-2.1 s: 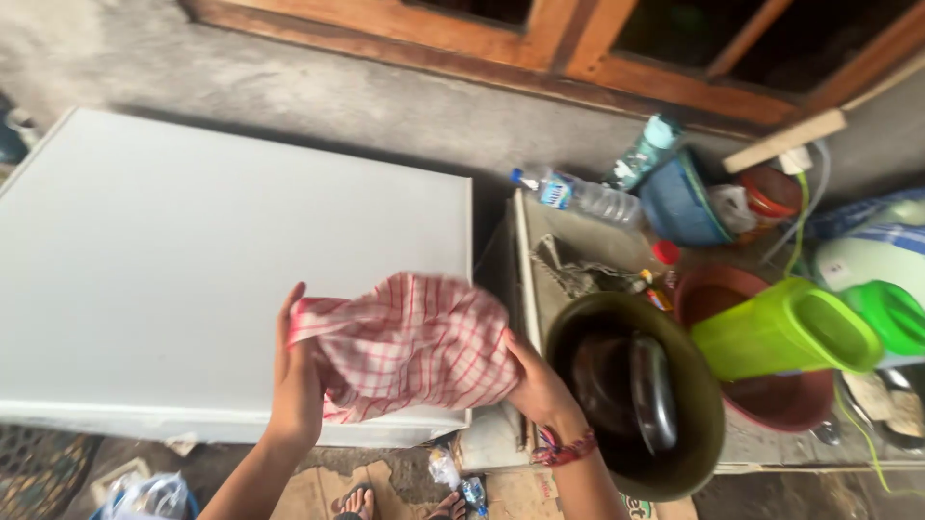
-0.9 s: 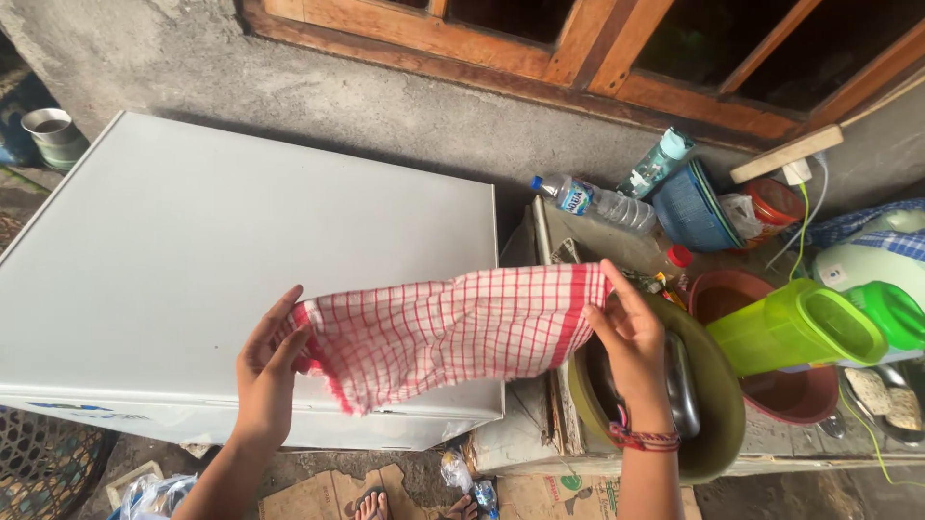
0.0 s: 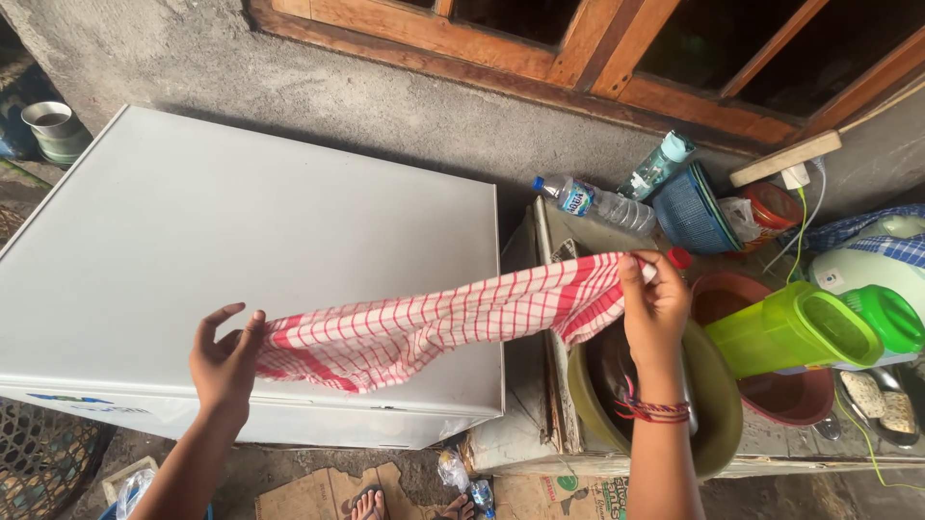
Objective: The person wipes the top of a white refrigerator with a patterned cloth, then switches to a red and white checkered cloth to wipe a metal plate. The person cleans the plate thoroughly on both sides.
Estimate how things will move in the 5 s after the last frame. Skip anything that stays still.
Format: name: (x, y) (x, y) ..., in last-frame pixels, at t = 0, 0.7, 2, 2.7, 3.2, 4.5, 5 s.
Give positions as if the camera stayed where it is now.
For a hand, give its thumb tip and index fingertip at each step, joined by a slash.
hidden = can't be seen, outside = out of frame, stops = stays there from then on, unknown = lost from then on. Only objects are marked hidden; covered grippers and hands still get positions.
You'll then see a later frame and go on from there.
red and white checkered cloth: (448, 322) (475, 406) (439, 405) (447, 275) (440, 380) (426, 350) (455, 349)
left hand: (268, 311)/(247, 304) (449, 413)/(451, 369) (402, 369)/(413, 370) (394, 322)/(396, 310) (394, 441)/(400, 439) (400, 383)/(403, 349) (446, 362)/(443, 304)
right hand: (625, 260)/(618, 260) (519, 352)/(515, 347) (521, 360)/(507, 349) (529, 308)/(536, 285) (505, 449)/(504, 443) (449, 365)/(456, 332) (478, 363)/(484, 352)

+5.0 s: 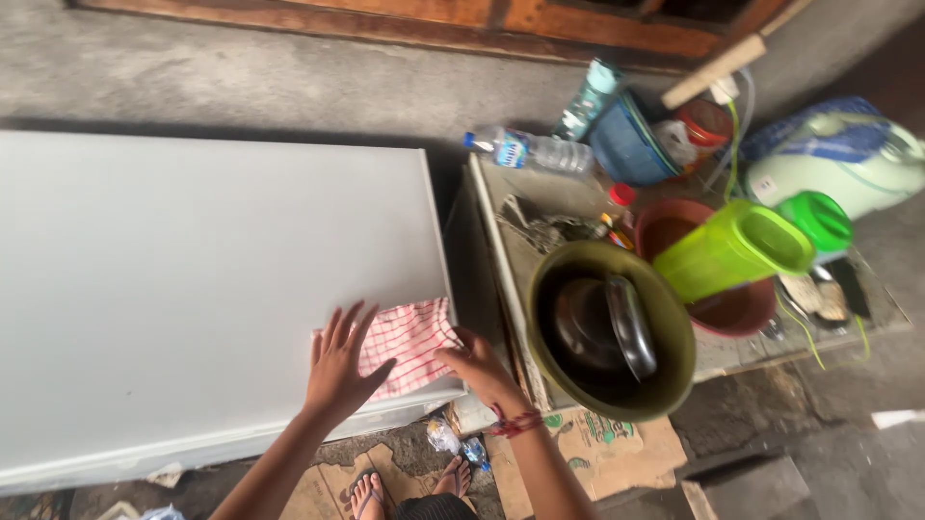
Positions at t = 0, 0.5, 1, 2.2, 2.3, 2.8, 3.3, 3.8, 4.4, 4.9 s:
red and white checkered cloth: (402, 347) (545, 402) (654, 407) (738, 426) (739, 419) (668, 331) (324, 412) (275, 376) (316, 233) (329, 245)
round steel plate: (629, 326) (629, 326) (641, 320) (676, 332) (669, 325) (528, 315) (299, 398) (267, 376) (318, 264) (346, 258)
left hand: (393, 365)/(378, 304) (564, 376)/(563, 328) (633, 352)/(620, 288) (649, 324)/(649, 312) (628, 314)/(636, 307) (458, 320)/(480, 315) (179, 474)/(250, 412) (147, 448)/(235, 389) (243, 282)/(307, 273) (295, 262)/(338, 270)
right hand: (430, 354)/(435, 339) (600, 419)/(583, 400) (706, 402)/(697, 381) (797, 425)/(775, 406) (795, 415)/(775, 396) (666, 337)/(701, 314) (301, 501)/(303, 412) (255, 417)/(257, 349) (326, 250)/(270, 205) (309, 274)/(306, 232)

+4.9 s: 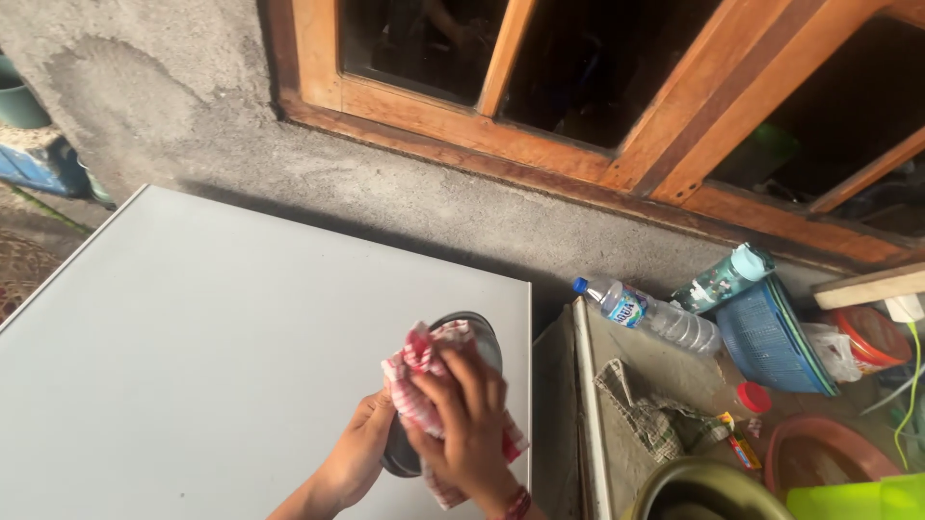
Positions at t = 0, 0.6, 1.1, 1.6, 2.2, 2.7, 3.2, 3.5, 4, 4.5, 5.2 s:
red and white checkered cloth: (434, 390) (443, 392) (513, 459) (457, 430) (406, 420) (466, 371) (453, 349) (443, 386) (444, 385) (440, 390) (441, 359)
round steel plate: (441, 390) (439, 400) (419, 394) (392, 366) (398, 353) (411, 366) (432, 390) stops
left hand: (393, 388)/(431, 407) (399, 386)/(430, 421) (401, 411)/(408, 407) (343, 384)/(372, 367) (345, 379)/(382, 355) (354, 379)/(384, 357) (363, 381)/(400, 379) (374, 379)/(397, 366) (363, 374)/(398, 370) (354, 375)/(394, 409) (361, 378)/(396, 370)
right hand: (403, 415)/(417, 370) (435, 391)/(424, 368) (455, 447)/(453, 414) (438, 430)/(429, 382) (414, 438)/(407, 423) (470, 400)/(447, 352) (450, 379)/(418, 339) (402, 405)/(389, 372) (408, 405)/(390, 367) (399, 411)/(378, 377) (421, 404)/(409, 355)

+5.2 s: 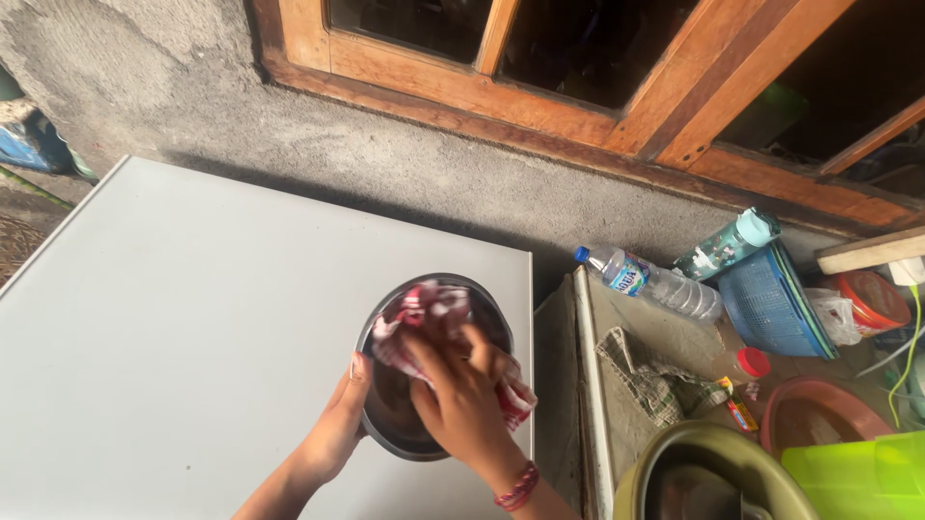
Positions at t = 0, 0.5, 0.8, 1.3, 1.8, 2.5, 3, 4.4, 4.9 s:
red and white checkered cloth: (438, 335) (429, 348) (428, 343) (457, 345) (456, 339) (417, 368) (422, 359) (408, 369) (432, 358)
left hand: (357, 358)/(392, 348) (358, 358)/(391, 348) (356, 358)/(393, 351) (363, 358)/(390, 347) (351, 353)/(391, 347) (362, 355)/(401, 347) (358, 357)/(391, 354) (344, 343)/(406, 346) (364, 346)/(407, 347)
right hand: (419, 381)/(406, 332) (411, 387)/(392, 349) (410, 396)/(391, 354) (455, 355)/(436, 310) (446, 367)/(427, 309) (406, 414)/(395, 396) (412, 392)/(391, 363) (400, 414)/(384, 387) (432, 390)/(401, 339)

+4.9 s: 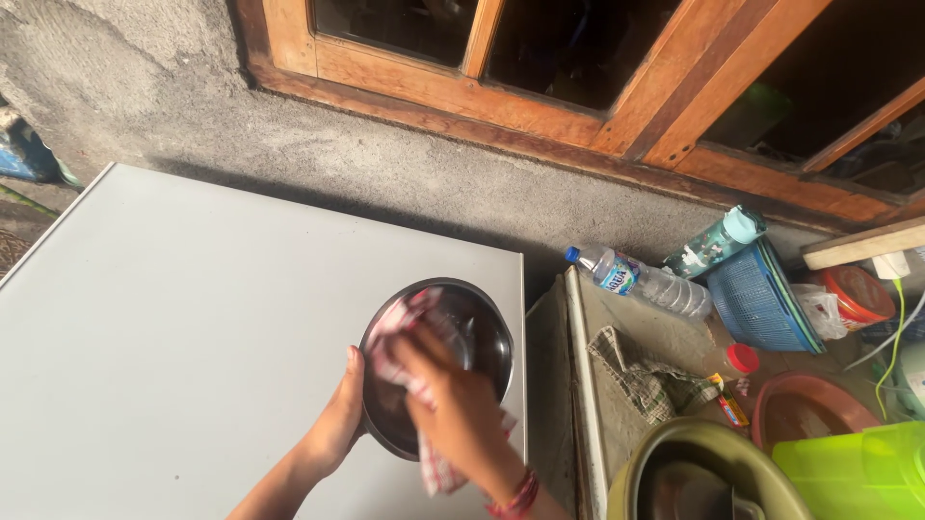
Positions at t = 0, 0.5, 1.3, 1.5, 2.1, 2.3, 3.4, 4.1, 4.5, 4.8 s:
red and white checkered cloth: (419, 361) (418, 350) (444, 344) (449, 354) (406, 373) (446, 350) (400, 397) (424, 397) (383, 393) (399, 396)
round steel plate: (435, 367) (437, 363) (424, 359) (417, 350) (421, 353) (413, 353) (383, 332) (396, 329) stops
left hand: (351, 351)/(396, 350) (347, 349)/(400, 349) (346, 348)/(390, 343) (342, 352)/(375, 339) (344, 350)/(382, 347) (336, 348)/(374, 342) (303, 341)/(350, 321) (314, 346)/(370, 325) (341, 347)/(384, 327) (310, 347)/(388, 342)
right hand: (420, 392)/(388, 342) (419, 377)/(393, 350) (439, 373)/(416, 334) (445, 390)/(421, 351) (404, 403)/(380, 380) (441, 387)/(415, 347) (410, 439)/(384, 407) (419, 425)/(402, 398) (372, 435)/(364, 401) (386, 446)/(377, 404)

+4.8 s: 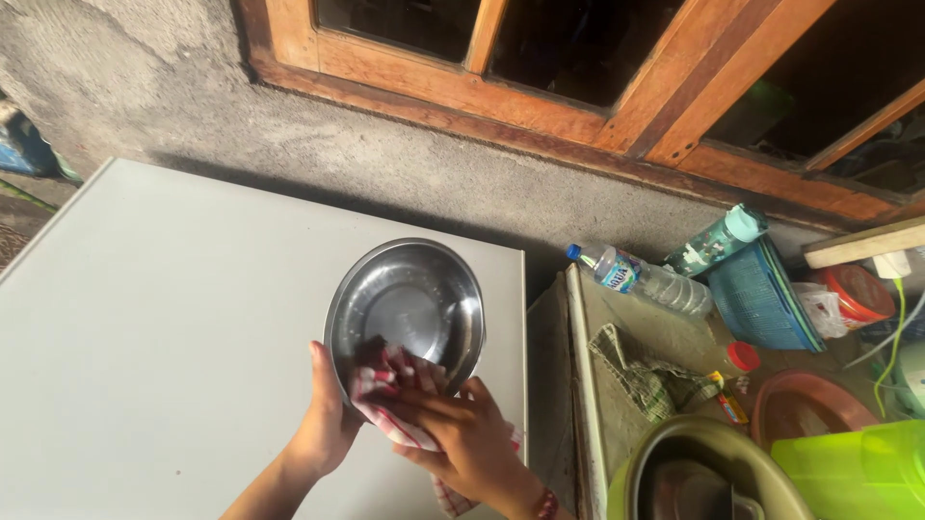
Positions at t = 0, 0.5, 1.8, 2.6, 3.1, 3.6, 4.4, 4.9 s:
red and white checkered cloth: (402, 393) (391, 387) (400, 388) (371, 380) (407, 384) (421, 375) (412, 386) (377, 382)
left hand: (313, 343)/(391, 339) (304, 339)/(378, 327) (307, 347)/(374, 320) (317, 352)/(374, 329) (313, 345)/(365, 318) (315, 349)/(360, 318) (319, 345)/(374, 316) (319, 357)/(385, 338)
right hand: (389, 443)/(380, 401) (406, 426)/(380, 408) (414, 426)/(389, 402) (378, 432)/(362, 395) (407, 415)/(396, 396) (436, 409)/(415, 386) (401, 416)/(396, 404) (387, 427)/(364, 398)

